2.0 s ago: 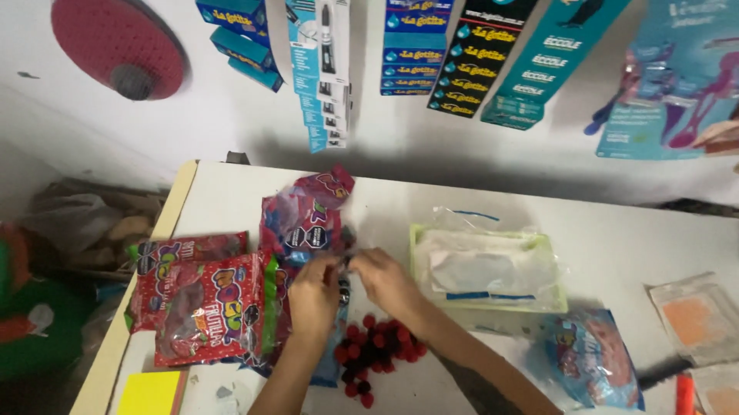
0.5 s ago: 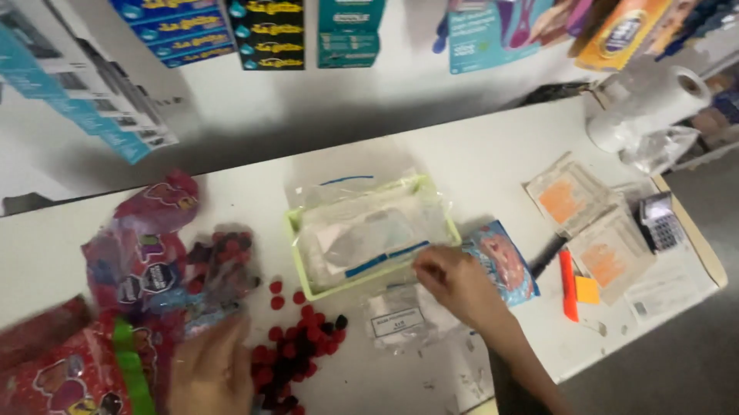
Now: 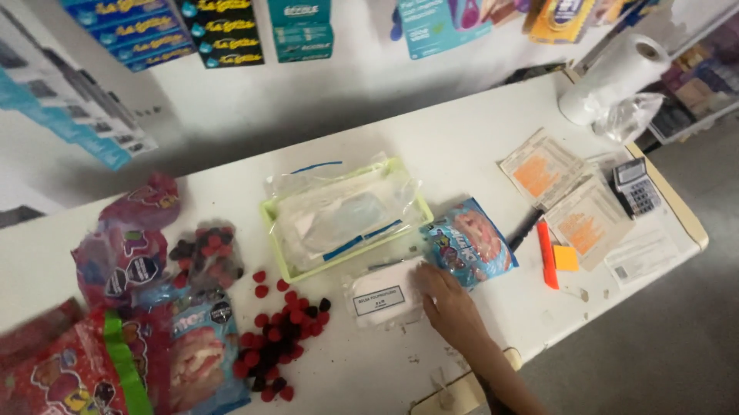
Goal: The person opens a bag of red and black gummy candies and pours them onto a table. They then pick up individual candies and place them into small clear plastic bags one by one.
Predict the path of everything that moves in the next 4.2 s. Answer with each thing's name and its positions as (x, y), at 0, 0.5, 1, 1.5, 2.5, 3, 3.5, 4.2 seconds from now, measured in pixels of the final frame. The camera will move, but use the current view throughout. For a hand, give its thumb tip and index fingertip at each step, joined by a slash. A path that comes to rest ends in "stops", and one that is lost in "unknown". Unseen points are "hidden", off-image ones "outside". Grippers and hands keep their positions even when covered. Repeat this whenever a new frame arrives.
small clear plastic bag: hidden hidden hidden hidden (319, 394) (305, 414) (286, 404) outside
right hand: (426, 295)/(415, 272) (418, 292)/(417, 287) (414, 303)/(410, 275) (443, 266)/(436, 264) (372, 307)/(364, 302) (316, 391)/(310, 391) (306, 372)/(324, 383) outside

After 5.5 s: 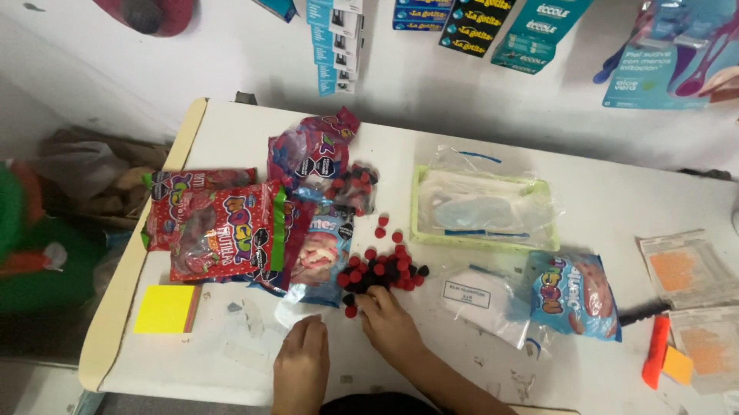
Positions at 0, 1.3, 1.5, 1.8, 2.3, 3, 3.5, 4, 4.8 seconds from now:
small clear plastic bag: (300, 314) (346, 346) (349, 352) (350, 353) (336, 340) (331, 336) (344, 338) (349, 349) (354, 333)
black gummy candy: (349, 300) (350, 338) (348, 339) (344, 342) (338, 346) (336, 342) hidden hidden hidden
red gummy candy: hidden hidden hidden (352, 356) (337, 336) (332, 333) hidden hidden hidden
black gummy candy: hidden hidden hidden hidden (348, 302) (344, 315) (342, 324) hidden hidden
red gummy candy: (351, 311) (351, 311) (351, 311) (351, 311) (351, 311) (349, 325) (347, 337) (349, 335) (353, 333)
left hand: (319, 332)/(323, 327) (339, 361)/(345, 327) (344, 365)/(352, 337) (344, 367)/(350, 335) (328, 356)/(328, 323) (325, 352)/(325, 320) (341, 349)/(342, 317) (347, 360)/(354, 326) (348, 351)/(352, 319)
right hand: (365, 315)/(358, 300) (349, 350)/(341, 325) (349, 355)/(338, 350) (351, 356)/(344, 346) (361, 336)/(350, 332) (363, 310)/(348, 306) (349, 344)/(346, 328) (361, 354)/(349, 342) (382, 304)/(375, 292)

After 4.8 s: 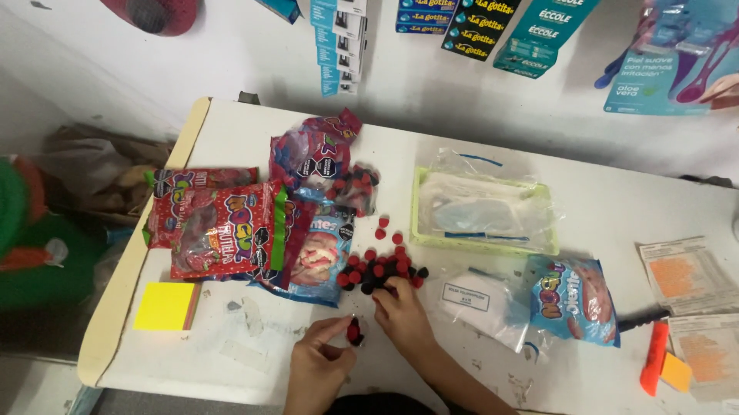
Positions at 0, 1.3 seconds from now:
right hand: (382, 305)/(376, 293) (371, 338)/(362, 332)

